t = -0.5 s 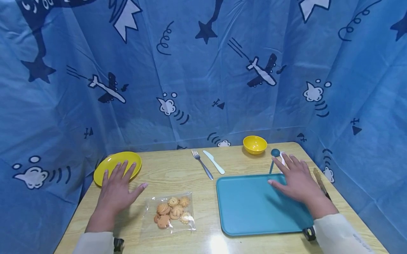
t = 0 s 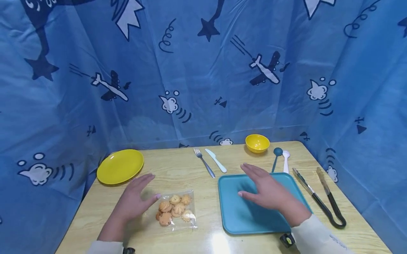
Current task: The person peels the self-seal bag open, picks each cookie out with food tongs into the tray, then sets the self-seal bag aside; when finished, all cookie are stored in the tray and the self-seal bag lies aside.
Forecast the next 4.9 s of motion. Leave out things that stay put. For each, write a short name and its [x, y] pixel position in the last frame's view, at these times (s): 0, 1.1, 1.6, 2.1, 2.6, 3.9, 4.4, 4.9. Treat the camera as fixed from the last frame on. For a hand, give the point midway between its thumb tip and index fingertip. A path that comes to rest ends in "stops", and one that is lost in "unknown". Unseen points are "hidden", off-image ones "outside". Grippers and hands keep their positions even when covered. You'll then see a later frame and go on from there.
left hand: [160, 181] [173, 202] [174, 205] [174, 206] unknown
right hand: [238, 176] [190, 212] [190, 220] [192, 217] [198, 214] [194, 200] [199, 201] [200, 199]

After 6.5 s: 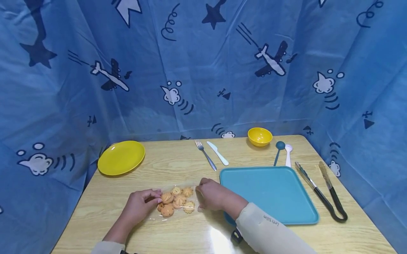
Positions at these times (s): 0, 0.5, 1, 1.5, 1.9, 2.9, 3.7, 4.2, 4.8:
right hand: [198, 195] [199, 197] [199, 197] [198, 193] [198, 193] [250, 173] [319, 175] [321, 184] [320, 186]

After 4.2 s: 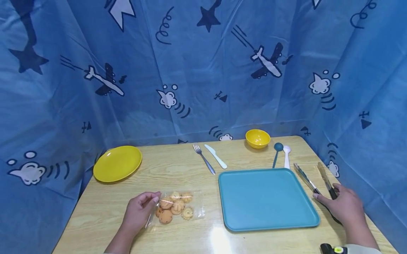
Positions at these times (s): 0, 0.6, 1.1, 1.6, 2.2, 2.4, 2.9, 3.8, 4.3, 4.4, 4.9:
black-handled metal tongs: [323, 192] [323, 192] [305, 178] [247, 191] [218, 195] [217, 196] [215, 195] [230, 194] [255, 190] [257, 190] [259, 191]
golden swirl cookie: [187, 198] [187, 198] [187, 198] [187, 198] [187, 198] [187, 198] [186, 197] [200, 193] [225, 184] [226, 184] [229, 185]
right hand: [319, 185] [319, 187] [300, 177] [248, 189] [221, 193] [218, 193] [215, 193] [230, 192] [254, 188] [255, 189] [258, 190]

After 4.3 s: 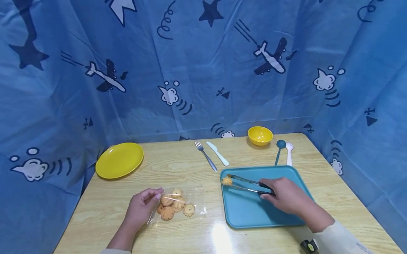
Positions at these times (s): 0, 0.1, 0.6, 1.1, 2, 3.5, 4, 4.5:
black-handled metal tongs: [258, 188] [259, 188] [261, 189] [247, 190] [220, 202] [234, 198] [273, 189] [276, 189]
pale speckled round cookie: [189, 210] [189, 210] [189, 210] [189, 210] [189, 210] [201, 200] [241, 182] [245, 183]
right hand: [256, 186] [257, 186] [260, 187] [246, 189] [222, 199] [234, 194] [270, 187] [274, 187]

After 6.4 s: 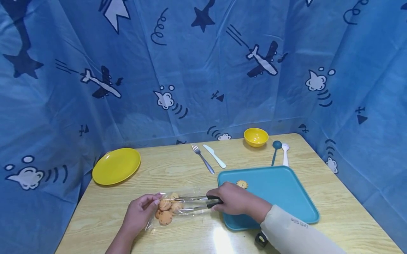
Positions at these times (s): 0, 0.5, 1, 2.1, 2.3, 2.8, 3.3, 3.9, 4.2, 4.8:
black-handled metal tongs: [207, 202] [212, 200] [214, 201] [279, 186] [287, 187] [289, 188] [289, 191] [284, 191] [262, 195] [212, 197]
orange swirl cookie: [177, 206] [185, 203] [185, 203] [247, 179] [256, 178] [258, 181] [258, 184] stops
right hand: [209, 202] [213, 198] [215, 198] [275, 185] [283, 185] [286, 188] [286, 190] [281, 191] [260, 193] [213, 195]

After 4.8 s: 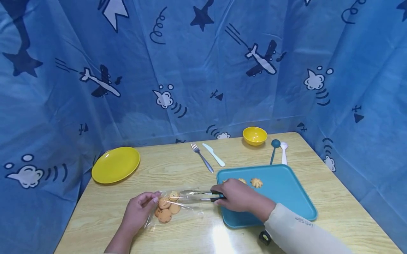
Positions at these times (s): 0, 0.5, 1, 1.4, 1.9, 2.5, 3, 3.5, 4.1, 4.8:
black-handled metal tongs: [211, 195] [204, 195] [203, 195] [213, 195] [211, 196] [228, 197] [281, 192] [303, 192] [303, 193] [266, 192]
pale speckled round cookie: [174, 196] [174, 196] [175, 194] [183, 195] [183, 196] [198, 196] [249, 182] [270, 180] stops
right hand: [212, 193] [205, 194] [204, 194] [213, 193] [212, 194] [228, 193] [277, 190] [299, 191] [299, 192] [264, 191]

